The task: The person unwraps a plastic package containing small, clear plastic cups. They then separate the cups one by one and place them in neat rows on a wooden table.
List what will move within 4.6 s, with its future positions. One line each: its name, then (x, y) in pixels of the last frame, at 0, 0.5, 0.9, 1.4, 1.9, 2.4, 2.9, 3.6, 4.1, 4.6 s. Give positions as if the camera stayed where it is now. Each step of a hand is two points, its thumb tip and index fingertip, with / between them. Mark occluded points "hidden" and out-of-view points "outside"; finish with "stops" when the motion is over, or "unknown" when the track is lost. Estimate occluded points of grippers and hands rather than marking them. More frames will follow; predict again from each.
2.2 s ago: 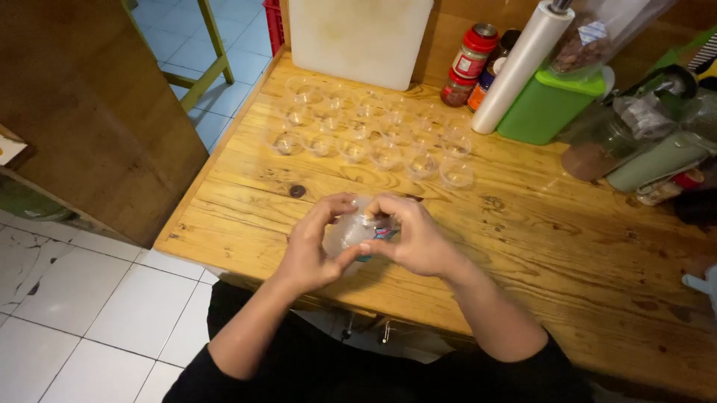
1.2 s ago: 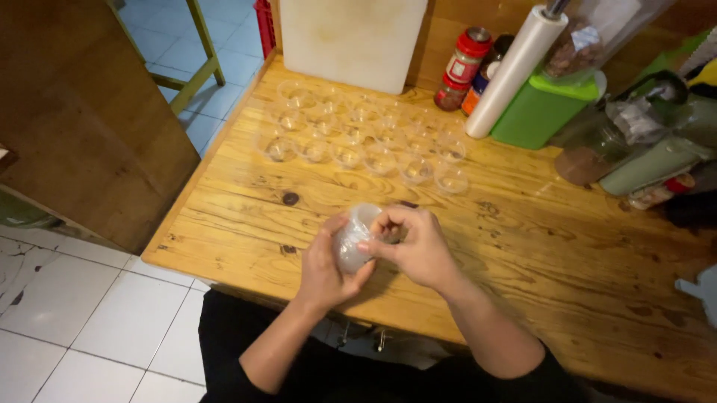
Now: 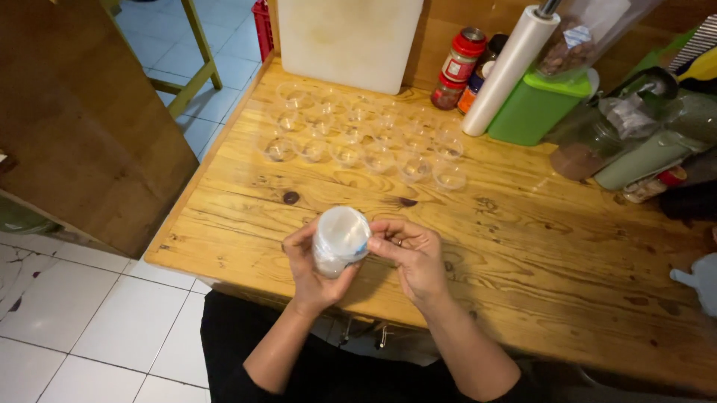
stack of clear cups in plastic wrapper with blue label: (341, 241) (346, 249) (348, 254) (335, 249) (334, 246) (330, 244) (328, 242) (342, 251) (347, 257) (343, 271)
left hand: (362, 265)/(313, 231) (364, 271)/(319, 244) (364, 275)/(321, 245) (337, 283)/(308, 233) (308, 253)/(306, 247) (301, 250)/(301, 254) (298, 260)/(272, 221) (352, 259)/(347, 223) (362, 276)/(354, 226) (356, 295)/(351, 241)
right hand: (366, 242)/(373, 223) (374, 246)/(372, 241) (372, 251)/(372, 256) (361, 234)/(357, 229) (360, 236)/(361, 239) (354, 244)/(356, 248) (352, 235)/(348, 232) (347, 236)/(351, 218) (361, 233)/(366, 217) (347, 254)/(356, 244)

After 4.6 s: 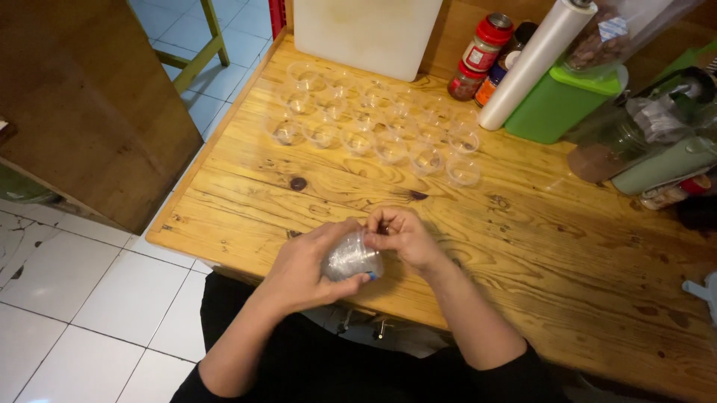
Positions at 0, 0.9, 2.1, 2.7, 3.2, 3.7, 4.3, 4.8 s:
stack of clear cups in plastic wrapper with blue label: (352, 257) (265, 294) (281, 286) (292, 248) (289, 257) (271, 276) (272, 275) (296, 261)
small clear plastic cup: hidden hidden hidden hidden (327, 216) (315, 171) stops
left hand: (365, 283)/(362, 228) (238, 276)/(266, 243) (291, 277)/(289, 233) (322, 266)/(284, 216) (310, 280)/(288, 224) (259, 267)/(268, 222) (263, 265)/(267, 222) (307, 283)/(271, 216)
right hand: (357, 240)/(366, 231) (283, 166)/(285, 166) (278, 248)/(275, 235) (294, 219)/(302, 212) (320, 201)/(323, 192) (322, 170)/(333, 166) (329, 168)/(345, 162) (293, 231)/(288, 227)

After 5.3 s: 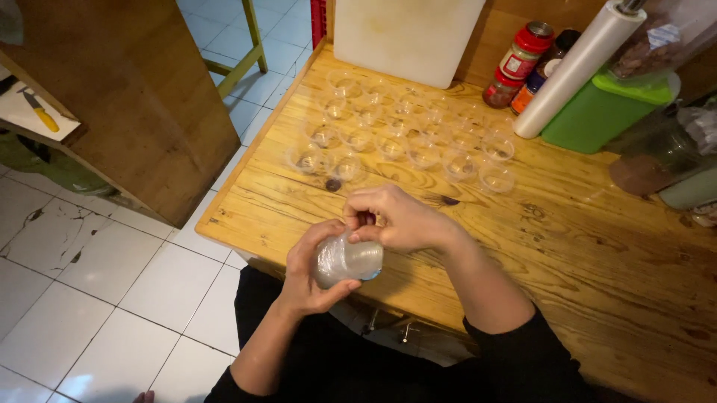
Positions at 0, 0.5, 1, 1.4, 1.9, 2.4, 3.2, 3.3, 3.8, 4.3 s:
stack of clear cups in plastic wrapper with blue label: (346, 260) (305, 271) (308, 274) (311, 273) (346, 265) (371, 266) (366, 263) (367, 264) (363, 263) (356, 282)
small clear plastic cup: hidden (397, 172) (388, 182) (385, 179) stops
left hand: (363, 284)/(343, 229) (270, 259)/(295, 222) (278, 262)/(303, 225) (282, 262)/(304, 224) (340, 273)/(326, 213) (383, 290)/(363, 234) (378, 285)/(356, 249) (381, 287)/(355, 250) (376, 289)/(360, 236) (363, 307)/(357, 255)
right hand: (348, 240)/(355, 231) (407, 161)/(412, 154) (396, 182)/(405, 179) (392, 178)/(401, 176) (372, 214)/(380, 209) (369, 238)/(370, 233) (361, 238)/(361, 232) (362, 237)/(367, 233) (369, 238)/(380, 235) (362, 266)/(372, 254)

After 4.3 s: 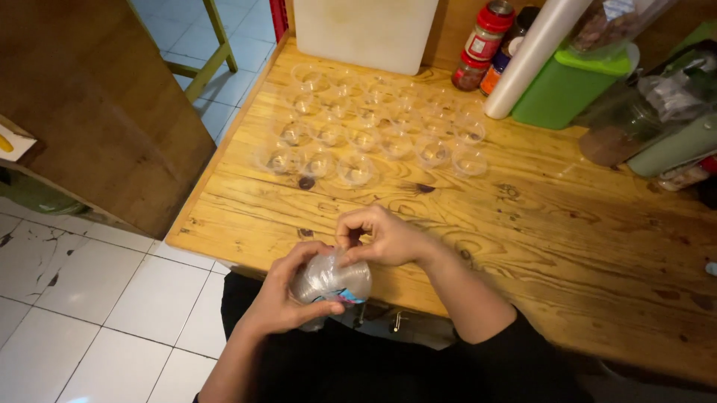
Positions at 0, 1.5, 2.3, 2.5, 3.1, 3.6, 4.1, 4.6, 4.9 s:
stack of clear cups in plastic wrapper with blue label: (333, 283) (315, 278) (312, 277) (312, 278) (322, 278) stops
small clear plastic cup: hidden hidden hidden hidden hidden (380, 206) (434, 188) (421, 185) (424, 184)
left hand: (341, 308)/(332, 256) (305, 279)/(310, 236) (301, 279)/(307, 235) (301, 277)/(307, 234) (325, 268)/(323, 229) (326, 278)/(325, 239) (317, 272)/(317, 234) stops
right hand: (338, 266)/(347, 252) (390, 172)/(402, 156) (362, 192)/(374, 145) (385, 203)/(402, 160) (353, 228)/(347, 218) (388, 189)/(386, 179) (448, 186)/(450, 180) (432, 184)/(434, 176) (433, 183)/(438, 178)

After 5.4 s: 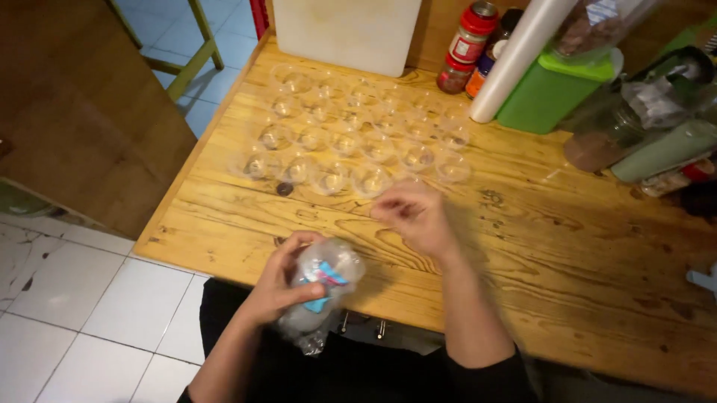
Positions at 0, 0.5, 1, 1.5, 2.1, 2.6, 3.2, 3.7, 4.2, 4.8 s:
stack of clear cups in plastic wrapper with blue label: (320, 291) (333, 286) (339, 289) (334, 299) (330, 294) (331, 293) (330, 298) (332, 296) (330, 305) (285, 357)
small clear plastic cup: hidden hidden hidden (395, 227) (451, 205) stops
left hand: (323, 290)/(322, 238) (338, 274)/(337, 222) (344, 287)/(351, 229) (333, 299)/(341, 260) (331, 288)/(333, 254) (332, 287)/(336, 252) (332, 283)/(339, 229) (333, 281)/(342, 228) (331, 302)/(350, 232) (272, 353)/(301, 275)
right hand: (368, 217)/(369, 208) (342, 244)/(334, 242) (348, 248)/(352, 246) (401, 211)/(397, 193) (468, 211)/(463, 201) (486, 180)/(497, 175) (339, 258)/(335, 249) (341, 251)/(333, 243) (343, 267)/(348, 260) (345, 239)/(349, 217)

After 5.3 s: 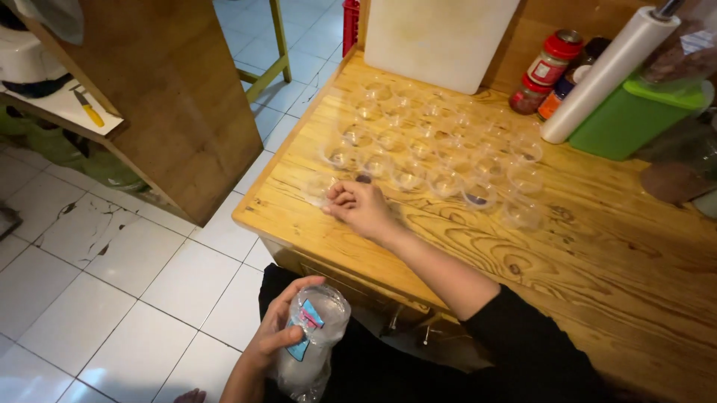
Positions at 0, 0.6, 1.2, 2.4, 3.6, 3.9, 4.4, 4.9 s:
stack of clear cups in plastic wrapper with blue label: (309, 338) (299, 330) (301, 322) (301, 332) (325, 314) (337, 320) (336, 315) (348, 308)
left hand: (301, 331)/(323, 280) (287, 325)/(311, 275) (299, 308)/(305, 250) (302, 318)/(316, 268) (332, 296)/(333, 238) (344, 301)/(346, 249) (342, 293)/(341, 237) (354, 314)/(344, 265)
right hand: (324, 209)/(328, 201) (318, 199)/(320, 188) (315, 278)/(299, 275) (374, 194)/(376, 191) (336, 271)/(322, 270) (346, 269)/(331, 279) (345, 276)/(348, 274) (358, 264)/(354, 258)

